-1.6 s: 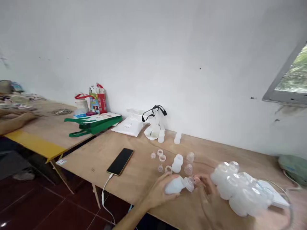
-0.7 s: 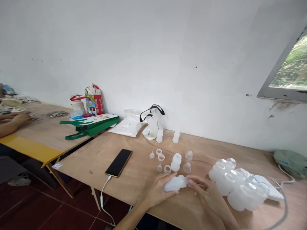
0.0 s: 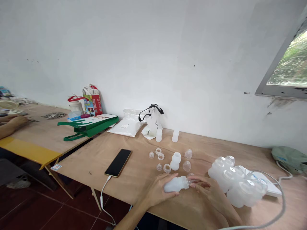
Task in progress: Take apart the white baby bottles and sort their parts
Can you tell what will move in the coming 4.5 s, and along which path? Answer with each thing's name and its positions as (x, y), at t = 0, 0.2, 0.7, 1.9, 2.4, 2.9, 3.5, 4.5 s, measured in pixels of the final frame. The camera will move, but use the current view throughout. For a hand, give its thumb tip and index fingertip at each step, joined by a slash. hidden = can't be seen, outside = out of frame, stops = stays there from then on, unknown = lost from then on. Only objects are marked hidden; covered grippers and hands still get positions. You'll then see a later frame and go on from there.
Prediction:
white baby bottle: (176, 185) (175, 185) (175, 186) (174, 184) (174, 183) (171, 174) (171, 177) (163, 171)
clear dome bottle cap: (191, 180) (191, 180) (191, 180) (191, 180) (191, 180) (191, 180) (191, 180) (202, 174)
left hand: (179, 197)/(178, 174) (178, 197)/(178, 174) (179, 199)/(179, 176) (179, 195)/(177, 176) (179, 194)/(177, 176) (172, 182)/(169, 165) (174, 187)/(172, 168) (169, 175)/(163, 166)
right hand: (190, 183)/(187, 180) (187, 183)/(183, 180) (185, 183)/(184, 185) (186, 183)/(183, 179) (185, 181)/(181, 178) (173, 183)/(174, 168) (178, 185)/(172, 181) (206, 168)/(205, 170)

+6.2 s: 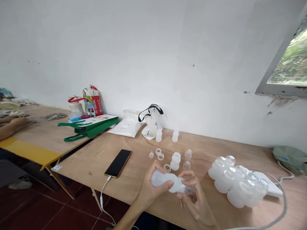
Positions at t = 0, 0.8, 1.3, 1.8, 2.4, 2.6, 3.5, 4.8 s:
white baby bottle: (166, 180) (170, 180) (177, 181) (178, 186) (198, 182) (202, 168) (214, 155) (215, 159)
clear dome bottle cap: (189, 188) (191, 183) (198, 176) (189, 173) (209, 169) (223, 166) (220, 146) (219, 153)
left hand: (171, 182)/(162, 176) (175, 185)/(168, 176) (181, 189)/(177, 177) (182, 189)/(181, 183) (184, 205)/(186, 203) (186, 206)/(186, 204) (182, 206)/(183, 205) (182, 204)/(183, 205)
right hand: (178, 193)/(181, 187) (184, 181)/(184, 178) (196, 178)/(195, 166) (185, 177)/(185, 165) (202, 173)/(207, 159) (213, 169)/(223, 159) (216, 147)/(218, 146) (211, 202)/(202, 189)

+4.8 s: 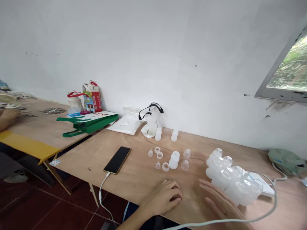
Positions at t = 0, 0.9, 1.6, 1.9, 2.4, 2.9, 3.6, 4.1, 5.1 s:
clear silicone nipple: (158, 165) (158, 165) (158, 165) (158, 165) (158, 165) (158, 165) (160, 167) (160, 167) (170, 178)
left hand: (180, 201)/(181, 201) (180, 200)/(181, 201) (170, 181)/(165, 189) (166, 177)/(164, 184) (167, 177)/(165, 184) (167, 177)/(164, 185) (159, 172)/(161, 168) (159, 171)/(161, 168) (161, 180)/(169, 167)
right hand: (208, 199)/(199, 187) (206, 185)/(198, 171) (178, 190)/(174, 182) (167, 187)/(163, 176) (167, 187)/(163, 175) (167, 187)/(163, 176) (167, 186)/(163, 176) (168, 187)/(163, 176) (172, 181)/(169, 180)

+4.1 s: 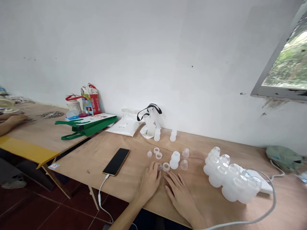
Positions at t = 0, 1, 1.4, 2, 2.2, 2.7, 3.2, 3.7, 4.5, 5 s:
clear silicone nipple: (159, 167) (170, 179) (169, 181) (173, 178) (173, 177) (172, 180) (172, 178) (173, 180) (173, 182) (170, 179)
white screw ring: (166, 167) (166, 167) (167, 166) (165, 173) (164, 171) (169, 178) (171, 178) (172, 180) (173, 182) (170, 179)
left hand: (159, 172)/(161, 169) (160, 180)/(169, 167) (166, 179)/(168, 176) (166, 176)/(166, 177) (166, 172)/(165, 172) (171, 177)/(175, 175) (173, 182)/(177, 171) (173, 183)/(179, 176) (171, 186)/(177, 183) (169, 180)/(174, 179)
right hand: (167, 187)/(163, 176) (172, 181)/(168, 181) (173, 180)/(167, 181) (179, 182)/(170, 175) (178, 180)/(170, 175) (175, 178)/(172, 180) (174, 180)/(173, 176) (174, 180)/(176, 184) (173, 182)/(176, 186) (170, 180)/(172, 184)

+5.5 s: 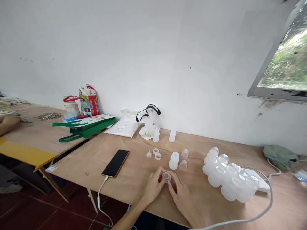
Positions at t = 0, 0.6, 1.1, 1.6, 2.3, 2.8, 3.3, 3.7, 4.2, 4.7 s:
clear silicone nipple: (167, 176) (167, 177) (167, 176) (170, 175) (168, 177) (167, 184) (170, 184) (172, 176) (179, 173) (180, 172)
white screw ring: (167, 176) (167, 177) (166, 175) (167, 174) (166, 176) (166, 182) (168, 183) (170, 175) (176, 172) (176, 172)
white baby bottle: (174, 160) (174, 160) (174, 160) (174, 160) (173, 162) (170, 175) (171, 170) (165, 169) stops
left hand: (166, 175)/(167, 177) (167, 173)/(168, 174) (165, 170)/(167, 171) (165, 175)/(166, 168) (168, 172)/(172, 158) (166, 173)/(168, 171) (170, 175)/(170, 169) (164, 168)/(161, 167) (161, 165)/(159, 165) (164, 167)/(162, 167)
right hand: (170, 181)/(166, 173) (169, 182)/(167, 173) (171, 179)/(169, 179) (175, 177)/(171, 179) (171, 178)/(170, 183) (169, 184)/(167, 189) (172, 182)/(171, 185) (178, 178)/(174, 182) (184, 173)/(182, 177) (185, 174)/(182, 174)

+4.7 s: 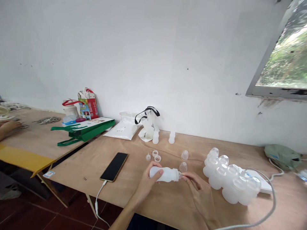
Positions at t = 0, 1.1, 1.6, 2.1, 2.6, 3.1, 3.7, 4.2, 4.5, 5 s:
clear silicone nipple: (180, 175) (184, 179) (182, 181) (183, 180) (172, 161) (173, 164) (170, 165) (177, 174) (179, 181) (180, 182)
white screw ring: (176, 175) (180, 179) (178, 181) (179, 180) (167, 163) (168, 165) (165, 166) (172, 174) (174, 182) (174, 181)
white baby bottle: (162, 174) (168, 182) (165, 181) (167, 182) (154, 167) (155, 167) (151, 168) (156, 175) (160, 181) (159, 177)
clear dome bottle cap: (183, 167) (183, 167) (183, 167) (183, 167) (183, 167) (182, 167) (183, 172) (182, 176) (182, 182) (181, 182)
left hand: (163, 170)/(161, 170) (173, 191)/(173, 175) (171, 187)/(169, 176) (171, 192)/(174, 183) (158, 168)/(154, 158) (158, 169)/(156, 162) (155, 169)/(154, 163) (161, 179)/(159, 169) (164, 186)/(163, 176) (163, 180)/(159, 172)
right hand: (184, 177)/(181, 177) (186, 174)/(189, 192) (184, 178)/(187, 189) (184, 174)/(190, 187) (189, 173)/(186, 170) (186, 175)/(184, 161) (186, 176)/(187, 171) (185, 182)/(184, 172) (184, 185)/(182, 175) (182, 189)/(179, 181)

